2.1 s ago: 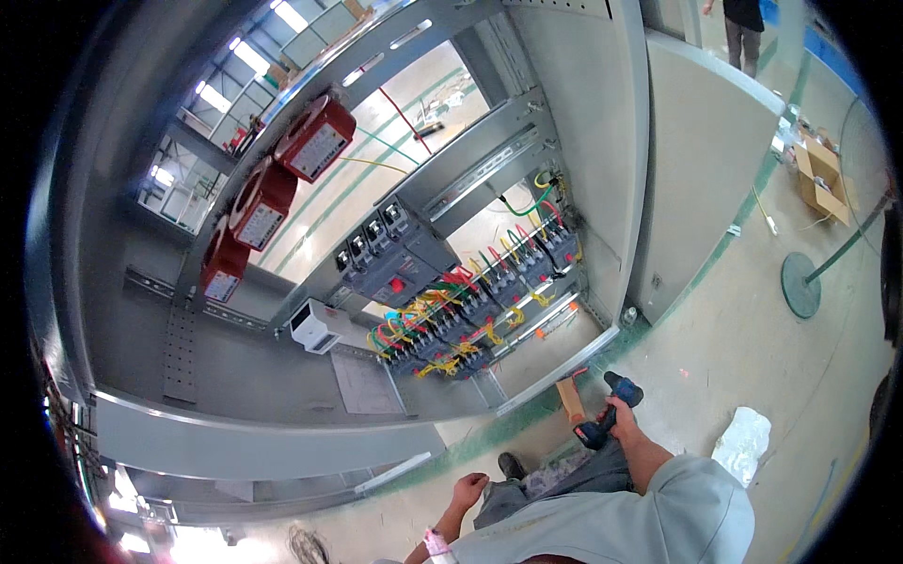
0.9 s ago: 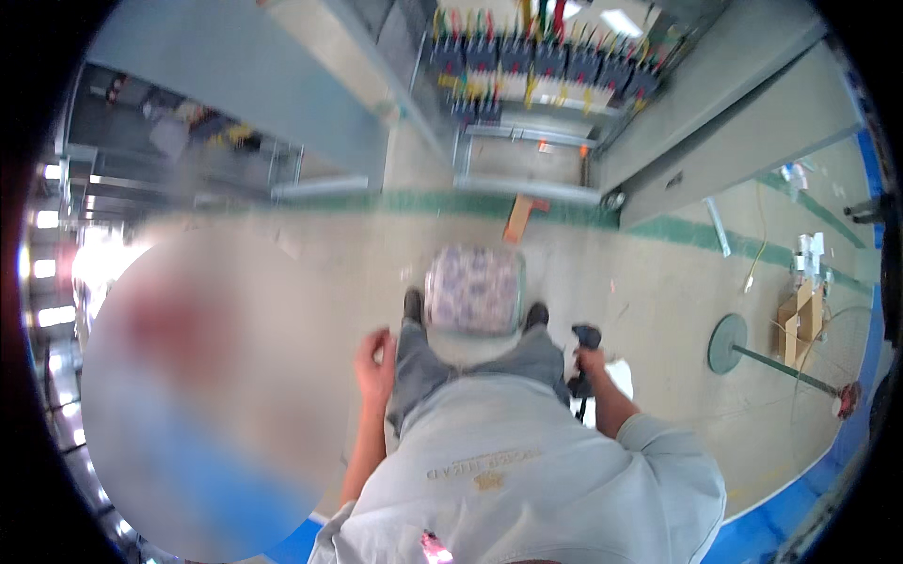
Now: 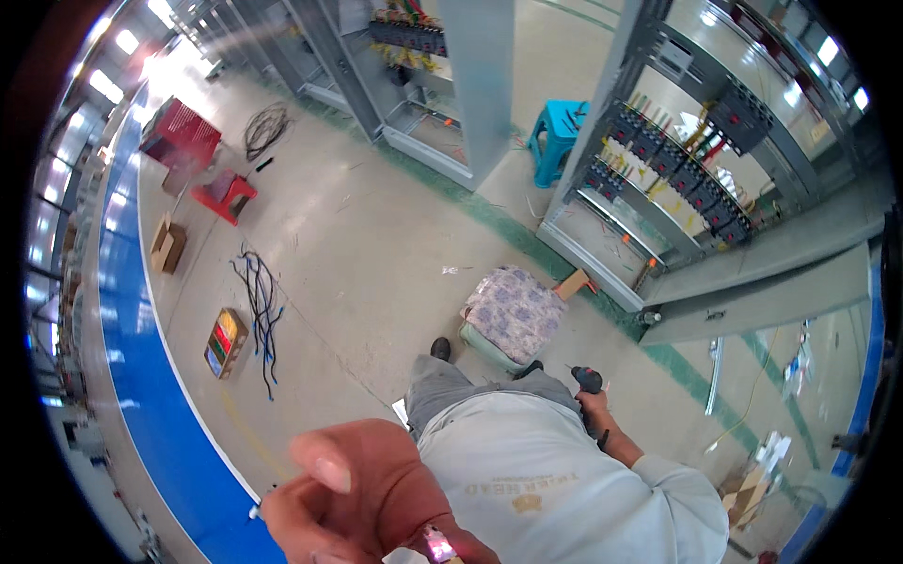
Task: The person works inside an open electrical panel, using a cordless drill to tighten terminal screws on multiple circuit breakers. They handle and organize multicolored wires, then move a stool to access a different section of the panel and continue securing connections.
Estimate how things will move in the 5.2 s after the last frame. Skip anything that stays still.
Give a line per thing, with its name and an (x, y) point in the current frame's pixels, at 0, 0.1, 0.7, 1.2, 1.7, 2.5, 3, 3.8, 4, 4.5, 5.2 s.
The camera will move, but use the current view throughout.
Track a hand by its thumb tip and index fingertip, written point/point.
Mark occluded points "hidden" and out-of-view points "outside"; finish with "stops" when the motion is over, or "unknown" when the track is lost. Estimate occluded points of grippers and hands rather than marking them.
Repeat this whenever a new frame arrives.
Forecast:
blue and black cordless drill: (588, 384) (591, 370) (590, 375) (577, 379) (535, 305) (451, 171) (405, 175) (349, 154) (338, 141) (324, 129) (297, 162)
left hand: (476, 536)/outside (431, 538)/outside (399, 316)/(385, 303) (378, 355)/(373, 352) (365, 362)/(362, 362) (331, 289)/(334, 298) (293, 278)/(298, 286) (257, 252)/(262, 261) (245, 235)/(250, 244) (242, 215)/(246, 221) (215, 174)/(218, 178)
right hand: (576, 397)/(579, 396) (583, 383)/(585, 381) (577, 389)/(580, 386) (561, 389)/(568, 390) (523, 319)/(527, 315) (449, 183)/(454, 182) (401, 185)/(408, 185) (344, 161)/(351, 161) (333, 149)/(339, 149) (319, 135)/(325, 135) (288, 168)/(295, 172)

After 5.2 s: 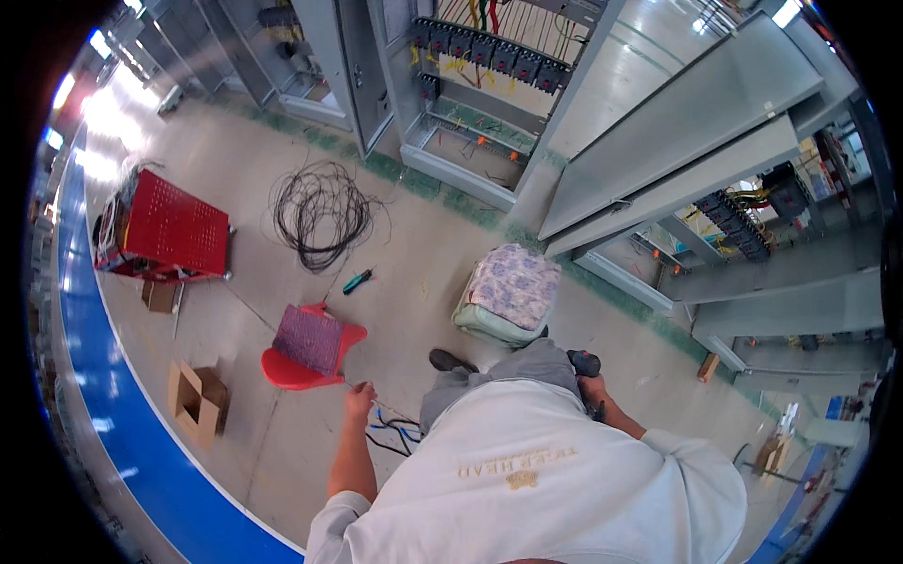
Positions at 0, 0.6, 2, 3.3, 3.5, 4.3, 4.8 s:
blue and black cordless drill: (584, 367) (537, 326) (465, 276) (490, 255) (496, 249) (493, 229) (499, 232)
pale green stool with floral cushion: (508, 295) (508, 295) (415, 235) (419, 263) hidden hidden hidden
red wire with ring terminal: hidden hidden hidden (577, 58) (577, 58) (571, 48) (564, 36)
left hand: (371, 382)/(370, 382) (389, 419)/(389, 426) (381, 190)/(377, 185) (412, 239)/(419, 235) (421, 235)/(423, 238) (550, 59)/(556, 62) (582, 39)/(583, 40)
right hand: (575, 378)/(580, 378) (529, 341)/(533, 337) (452, 279)/(462, 285) (484, 261)/(496, 261) (493, 249)/(504, 249) (489, 233)/(497, 233) (495, 241)/(503, 242)

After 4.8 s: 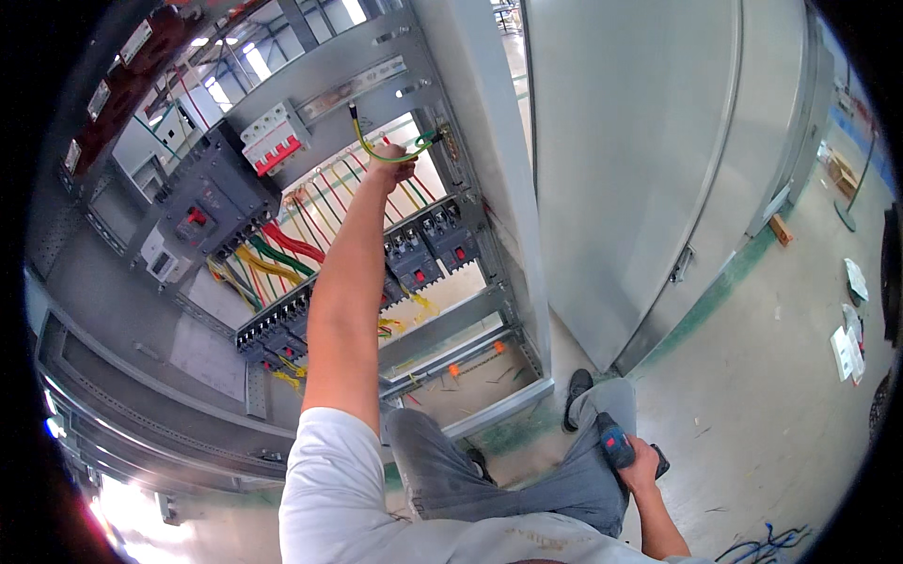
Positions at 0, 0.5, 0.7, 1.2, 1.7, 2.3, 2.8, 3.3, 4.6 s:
blue and black cordless drill: (615, 443) (617, 445) (619, 447) (616, 446) (620, 439) (530, 330) (526, 300) (525, 296) (527, 314)
red wire with ring terminal: (408, 169) (435, 149) (441, 163) (444, 171) (449, 170) stops
left hand: (429, 144)/(431, 145) (419, 126)/(431, 143) (423, 140)/(430, 151) (445, 163)/(456, 181) (463, 180)/(459, 184) (467, 186)/(457, 190) (468, 185)/(459, 190) (466, 183)/(461, 188) (469, 190)/(464, 189)
right hand: (624, 456)/(631, 445) (618, 453)/(626, 443) (621, 456)/(630, 447) (618, 455)/(627, 442) (623, 449)/(629, 438) (503, 345)/(515, 335) (498, 310)/(509, 304) (496, 302)/(504, 302) (505, 319)/(508, 315)

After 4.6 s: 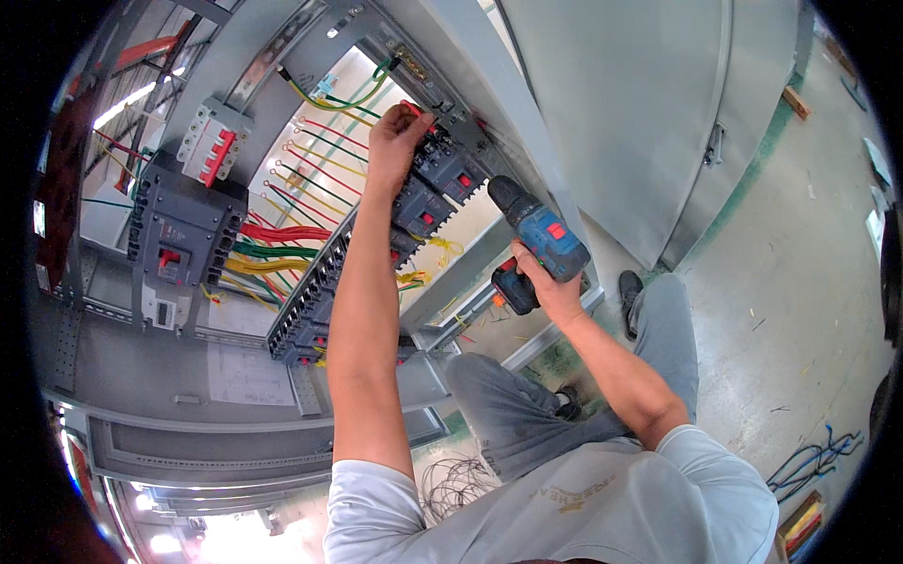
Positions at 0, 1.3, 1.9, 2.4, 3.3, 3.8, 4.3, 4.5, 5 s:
blue and black cordless drill: (543, 235) (537, 228) (539, 218) (534, 221) (535, 215) (535, 216) (532, 219) (534, 219) (542, 220)
left hand: (432, 116)/(426, 117) (436, 118)/(431, 120) (433, 122)/(429, 121) (435, 125)/(429, 127) (440, 113)/(427, 133) (419, 93)/(424, 119) (446, 99)/(436, 119) (443, 102)/(431, 118) (424, 107)/(425, 115)
right hand: (520, 248)/(522, 243) (521, 247)/(529, 230) (518, 247)/(526, 224) (516, 246)/(524, 223) (520, 242)/(525, 218) (519, 243)/(525, 218) (518, 245)/(526, 216) (519, 245)/(526, 217) (522, 245)/(528, 222)

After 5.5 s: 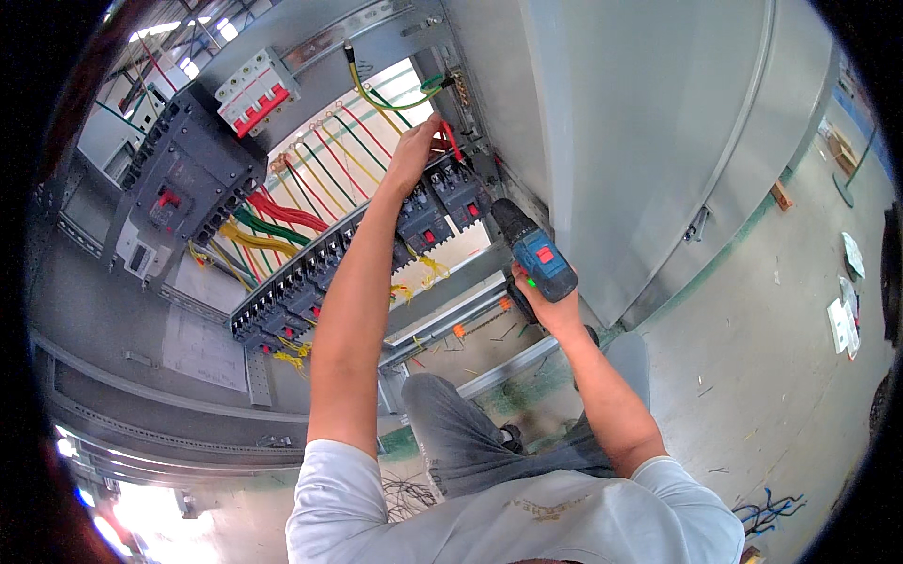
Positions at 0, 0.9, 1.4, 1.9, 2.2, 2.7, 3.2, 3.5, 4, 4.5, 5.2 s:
blue and black cordless drill: (539, 257) (539, 252) (539, 278) (535, 280) (525, 275) (519, 268) (524, 269) (523, 278) (531, 279) (532, 267) (517, 221)
green wire with ring terminal: (395, 111) (414, 123) (408, 114) (424, 130) (424, 132) (420, 134) (419, 134) (427, 135) (429, 136) stops
left hand: (433, 112)/(452, 130) (376, 90)/(410, 106) (386, 96)/(422, 122) (427, 133)/(429, 139) (441, 150)/(432, 153) (439, 148)/(429, 152) (440, 148)/(431, 152) (445, 153)/(433, 157) (446, 152)/(434, 157) (447, 151)/(435, 157) (453, 152)/(441, 154)
right hand: (515, 277)/(524, 259) (519, 277)/(532, 254) (512, 297)/(520, 284) (508, 296)/(518, 283) (498, 292)/(509, 279) (493, 278)/(522, 240) (494, 284)/(500, 283) (499, 286)/(505, 283) (507, 290)/(510, 284) (511, 290)/(530, 246) (514, 248)/(522, 199)

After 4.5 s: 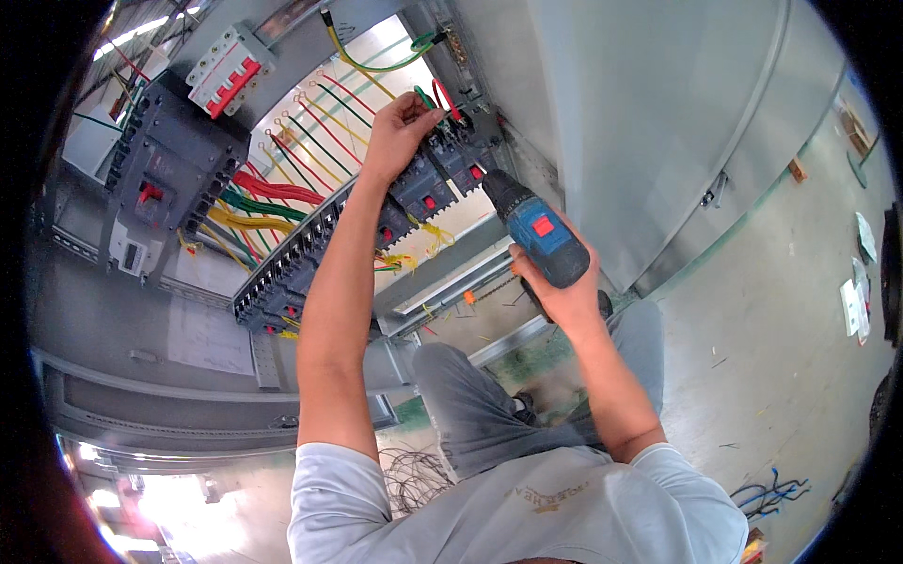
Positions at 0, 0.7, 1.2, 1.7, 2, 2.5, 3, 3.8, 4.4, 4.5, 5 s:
blue and black cordless drill: (539, 233) (520, 184) (538, 231) (502, 244) (501, 248) (530, 249) (525, 248) (527, 239) (518, 237) (531, 228) (533, 228)
green wire with ring terminal: (423, 97) (427, 94) (421, 97) (399, 113) (408, 107) (423, 98) (428, 99) stops
left hand: (443, 112)/(429, 120) (449, 113)/(436, 116) (441, 112)/(430, 120) (413, 121)/(400, 130) (416, 121)/(405, 132) (441, 115)/(430, 120) (446, 119)/(434, 124) unknown
right hand: (517, 258)/(536, 210) (518, 213)/(524, 159) (508, 254)/(525, 217) (491, 268)/(511, 209) (489, 273)/(515, 218) (507, 264)/(529, 214) (509, 257)/(527, 213) (509, 263)/(519, 232) (508, 246)/(518, 226) (510, 259)/(518, 223) (512, 253)/(519, 233)

